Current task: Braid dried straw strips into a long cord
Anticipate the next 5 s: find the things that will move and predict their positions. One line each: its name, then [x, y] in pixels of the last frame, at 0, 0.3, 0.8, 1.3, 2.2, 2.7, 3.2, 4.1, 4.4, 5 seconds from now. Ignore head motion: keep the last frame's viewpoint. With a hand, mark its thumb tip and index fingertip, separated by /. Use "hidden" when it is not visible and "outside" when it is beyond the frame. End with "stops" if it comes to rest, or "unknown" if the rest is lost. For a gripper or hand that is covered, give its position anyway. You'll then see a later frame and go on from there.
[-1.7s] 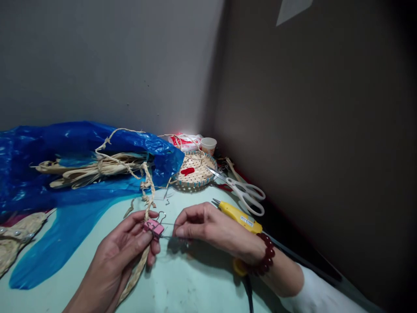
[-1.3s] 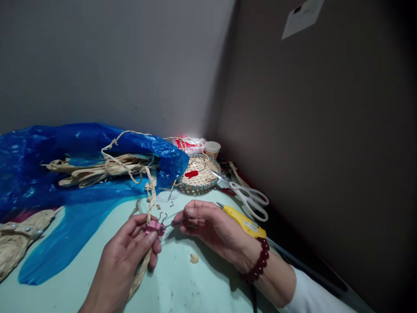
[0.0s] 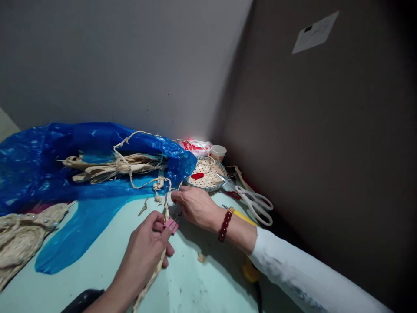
braided straw cord: [167, 214] [168, 214] [171, 232] [174, 261] [174, 261] [181, 264] [182, 261] [190, 262] [190, 262] [189, 259]
pink binder clip: [171, 225] [174, 223] [177, 230] [183, 231] stops
long wide straw strip: [149, 283] [147, 286] outside outside outside outside [256, 307] outside outside outside
thin straw strip: hidden hidden outside outside outside outside [230, 297] outside outside outside
thin straw strip: hidden hidden hidden hidden hidden outside [220, 290] hidden hidden hidden
left hand: [179, 218]/[170, 226] [182, 218]/[173, 223] [184, 242]/[176, 238] [184, 285]/[184, 290] [178, 281]/[181, 298] [188, 287]/[188, 308] [190, 297]/[189, 302] [186, 293]/[186, 296] [187, 288]/[186, 302] [195, 295]/[184, 282]
right hand: [182, 204]/[177, 206] [186, 200]/[182, 203] [191, 215]/[189, 219] [180, 301]/outside outside [195, 286]/[207, 306] [212, 234]/[214, 244] outside [186, 311]/outside [191, 292]/[192, 312]

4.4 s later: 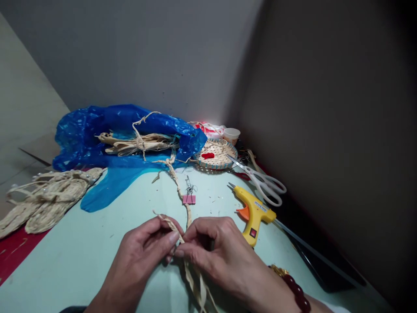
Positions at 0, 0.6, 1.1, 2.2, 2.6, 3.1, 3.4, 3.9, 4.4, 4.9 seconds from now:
long wide straw strip: [194, 280] [192, 278] [176, 277] [191, 242] [180, 248] [135, 222] [152, 247] [175, 253] [259, 273] [243, 282]
thin straw strip: [203, 289] [200, 285] [194, 286] [196, 216] [203, 229] [234, 219] [252, 212] stops
thin straw strip: hidden hidden hidden hidden [193, 235] [216, 220] [223, 213] [232, 202] stops
left hand: [182, 228]/[181, 239] [190, 237]/[181, 228] [185, 235]/[180, 243] [192, 222]/[197, 231] [185, 206]/[191, 213] [170, 186]/[166, 196] [192, 194]/[191, 202] [202, 211]/[202, 220] [189, 227]/[181, 238] [198, 227]/[186, 230]
right hand: [180, 245]/[181, 255] [185, 233]/[186, 249] [189, 237]/[191, 247] [194, 216]/[197, 221] [208, 205]/[208, 205] [232, 183]/[241, 198] [223, 184]/[218, 175] [200, 204]/[191, 197] [205, 203]/[211, 218] [192, 229]/[193, 233]

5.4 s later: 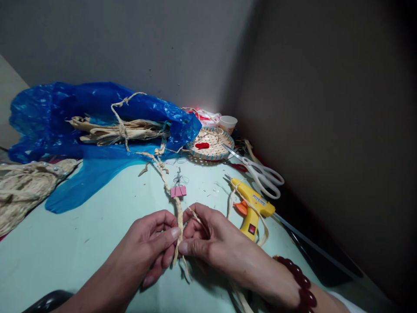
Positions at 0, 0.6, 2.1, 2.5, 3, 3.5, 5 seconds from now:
long wide straw strip: [238, 297] [241, 301] [195, 214] [193, 217] [245, 289] [189, 214] [197, 218]
left hand: [185, 227]/[179, 236] [188, 236]/[176, 233] [194, 228]/[185, 226] [190, 222]/[181, 229] [187, 234]/[181, 225] [191, 220]/[180, 224] [195, 225]/[186, 224]
right hand: [183, 251]/[186, 235] [181, 233]/[186, 242] [195, 232]/[195, 241] [191, 228]/[192, 240] [189, 227]/[187, 233] [188, 235]/[190, 238] [191, 226]/[193, 235]

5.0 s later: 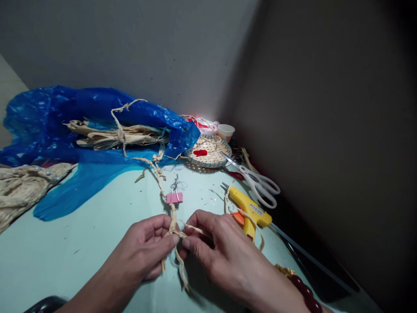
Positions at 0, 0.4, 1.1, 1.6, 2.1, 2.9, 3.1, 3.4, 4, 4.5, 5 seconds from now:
long wide straw strip: [194, 229] [191, 234] [184, 235] [184, 233] [185, 226] [191, 223] [187, 229] [175, 251] [183, 232] [183, 231] [272, 279]
left hand: [192, 236]/[182, 234] [188, 238]/[179, 240] [192, 242]/[175, 244] [191, 244]/[173, 245] [187, 235]/[181, 240] [185, 244]/[178, 246] [186, 238]/[178, 246] [185, 238]/[177, 248] [185, 239]/[175, 249] [186, 236]/[177, 247] [187, 233]/[173, 258]
right hand: [187, 237]/[189, 247] [188, 242]/[191, 251] [186, 242]/[187, 250] [187, 243]/[191, 252] [199, 222]/[205, 253] [186, 238]/[190, 236] [195, 232]/[201, 255] [187, 253]/[186, 257] [193, 236]/[194, 248] [193, 231]/[189, 241] [190, 249]/[186, 256]

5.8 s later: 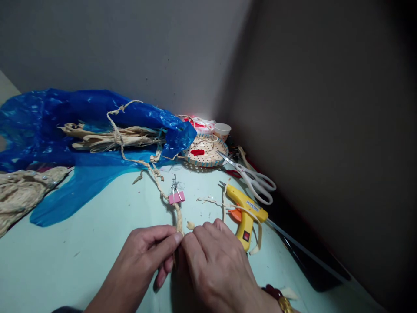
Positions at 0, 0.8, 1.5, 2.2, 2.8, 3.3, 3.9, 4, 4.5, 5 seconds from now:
long wide straw strip: [288, 294] [160, 285] [157, 281] [157, 284] [173, 238] [174, 234] [139, 297] [138, 299] [136, 301] [134, 302]
left hand: [186, 232]/[178, 262] [180, 239]/[187, 232] [176, 233]/[183, 221] [176, 238]/[184, 230] [174, 254]/[181, 260] unknown
right hand: [189, 242]/[184, 256] [176, 235]/[173, 247] [178, 233]/[181, 229] [179, 231]/[180, 245] [181, 233]/[175, 247] [177, 240]/[177, 244] [184, 231]/[181, 232] [183, 235]/[183, 234] [191, 248]/[184, 244] [195, 239]/[198, 273]

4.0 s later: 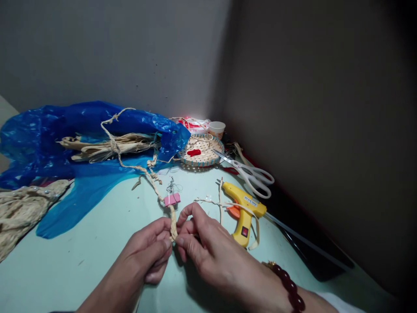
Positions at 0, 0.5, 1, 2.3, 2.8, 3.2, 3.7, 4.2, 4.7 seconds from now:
thin straw strip: [240, 207] [240, 207] [240, 207] [228, 237] [234, 249] [234, 272] [313, 139] [182, 258] [176, 246]
thin straw strip: [220, 202] [220, 202] [220, 202] hidden [196, 226] [195, 244] [226, 248] stops
left hand: [183, 231]/[180, 234] [186, 231]/[175, 249] [181, 230]/[168, 251] [179, 227]/[161, 250] [179, 224]/[159, 250] [178, 227]/[165, 250] [177, 230]/[165, 253] [180, 228]/[169, 247] [183, 232]/[175, 245]
right hand: [180, 236]/[180, 235] [189, 247]/[182, 244] [191, 238]/[196, 271] [223, 193]/[219, 195] [209, 204]/[203, 204] [198, 217]/[195, 224] [295, 148]/[305, 144] [180, 259]/[183, 266] [183, 253]/[183, 259]

